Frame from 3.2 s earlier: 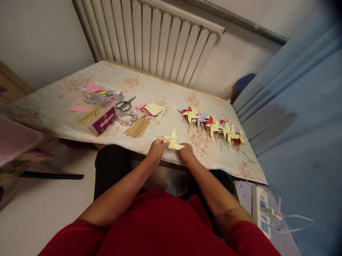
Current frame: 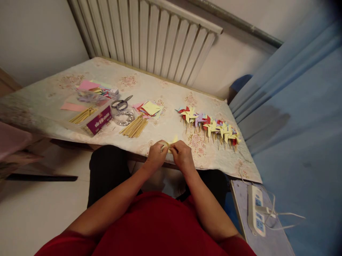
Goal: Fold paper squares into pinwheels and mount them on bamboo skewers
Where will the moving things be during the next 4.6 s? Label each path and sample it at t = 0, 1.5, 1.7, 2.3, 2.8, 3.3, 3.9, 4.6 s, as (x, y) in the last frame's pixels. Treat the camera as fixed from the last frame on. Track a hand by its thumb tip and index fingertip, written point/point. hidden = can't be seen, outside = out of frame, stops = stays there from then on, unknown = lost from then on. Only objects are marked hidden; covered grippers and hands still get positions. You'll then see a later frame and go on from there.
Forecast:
right hand: (173, 148)/(170, 150) (170, 149)/(169, 152) (171, 149)/(170, 152) (170, 150)/(169, 152) (169, 150)/(173, 142) (169, 151)/(169, 148) stops

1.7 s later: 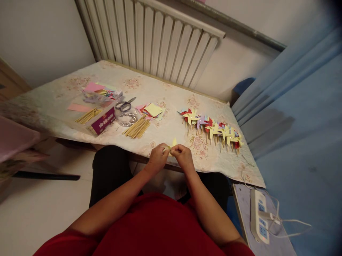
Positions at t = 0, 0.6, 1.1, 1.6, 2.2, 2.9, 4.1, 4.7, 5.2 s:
pale yellow paper pinwheel: (172, 146) (171, 147) (173, 147) (174, 150) (175, 151) (174, 151) (175, 154) (177, 156) (178, 161)
left hand: (167, 150)/(167, 154) (166, 150)/(167, 155) (168, 150)/(169, 152) (169, 152)/(170, 153) (171, 152)/(169, 153) (169, 153)/(169, 154) (173, 154)/(172, 153) (175, 157)/(173, 157) (175, 164)/(173, 162)
right hand: (172, 150)/(172, 153) (171, 151)/(171, 153) (171, 151)/(175, 144) (171, 152)/(171, 149) (172, 153)/(172, 151) (171, 154)/(171, 151) (172, 156)/(171, 153) (174, 158)/(173, 156) (175, 163)/(176, 162)

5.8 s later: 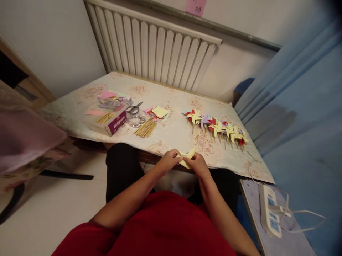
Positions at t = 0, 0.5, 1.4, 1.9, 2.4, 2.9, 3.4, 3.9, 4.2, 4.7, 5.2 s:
pale yellow paper pinwheel: (185, 157) (183, 156) (179, 153) (186, 146) (190, 141) stops
left hand: (183, 159)/(182, 158) (181, 158)/(180, 157) (177, 155)/(176, 154) (173, 143)/(172, 146) (161, 138)/(163, 138) (157, 136)/(157, 132) (157, 134)/(158, 133) (156, 133)/(157, 134) (159, 135)/(159, 135) stops
right hand: (183, 157)/(183, 157) (181, 157)/(181, 155) (178, 153)/(177, 152) (186, 146)/(186, 145) (191, 141)/(192, 138) stops

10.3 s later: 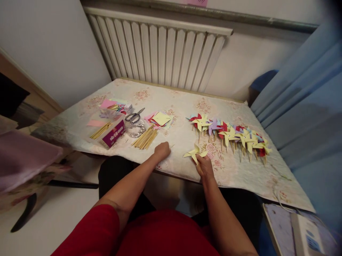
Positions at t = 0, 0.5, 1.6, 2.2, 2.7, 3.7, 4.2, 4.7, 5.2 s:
pale yellow paper pinwheel: (195, 153) (195, 153) (195, 153) (195, 153) (195, 154) (191, 157) (175, 161) stops
thin bamboo skewer: (171, 148) (170, 157) (173, 147) (173, 148) (173, 148) (174, 149) (177, 151) (180, 153) (181, 154)
left hand: (168, 149)/(168, 149) (176, 151)/(172, 149) (176, 147)/(176, 146) (176, 148)/(175, 148) (176, 149)/(175, 148) (176, 152)/(178, 149) (177, 157)/(176, 154) (179, 160)/(177, 157) (180, 159)/(178, 157)
right hand: (196, 154)/(198, 151) (195, 154)/(198, 150) (196, 154)/(198, 151) (196, 154)/(198, 151) (196, 154)/(198, 151) (189, 159)/(191, 157) (180, 158)/(179, 160) (184, 159)/(180, 160) (184, 159)/(182, 160)

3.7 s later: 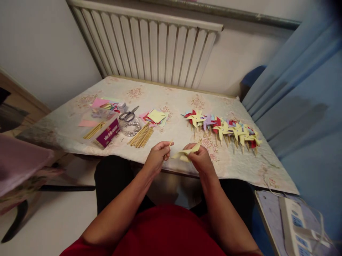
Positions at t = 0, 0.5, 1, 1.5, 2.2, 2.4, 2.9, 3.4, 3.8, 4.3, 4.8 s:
pale yellow paper pinwheel: (187, 152) (171, 156) stops
thin bamboo skewer: (170, 145) (173, 146) (176, 148) (177, 149) (178, 149) (178, 149) (178, 149) (178, 150) (178, 150) stops
left hand: (172, 148)/(174, 144) (173, 152)/(172, 150) (176, 155)/(174, 152) stops
right hand: (185, 153)/(187, 152) (177, 153)/(176, 155) (180, 153)/(177, 155) stops

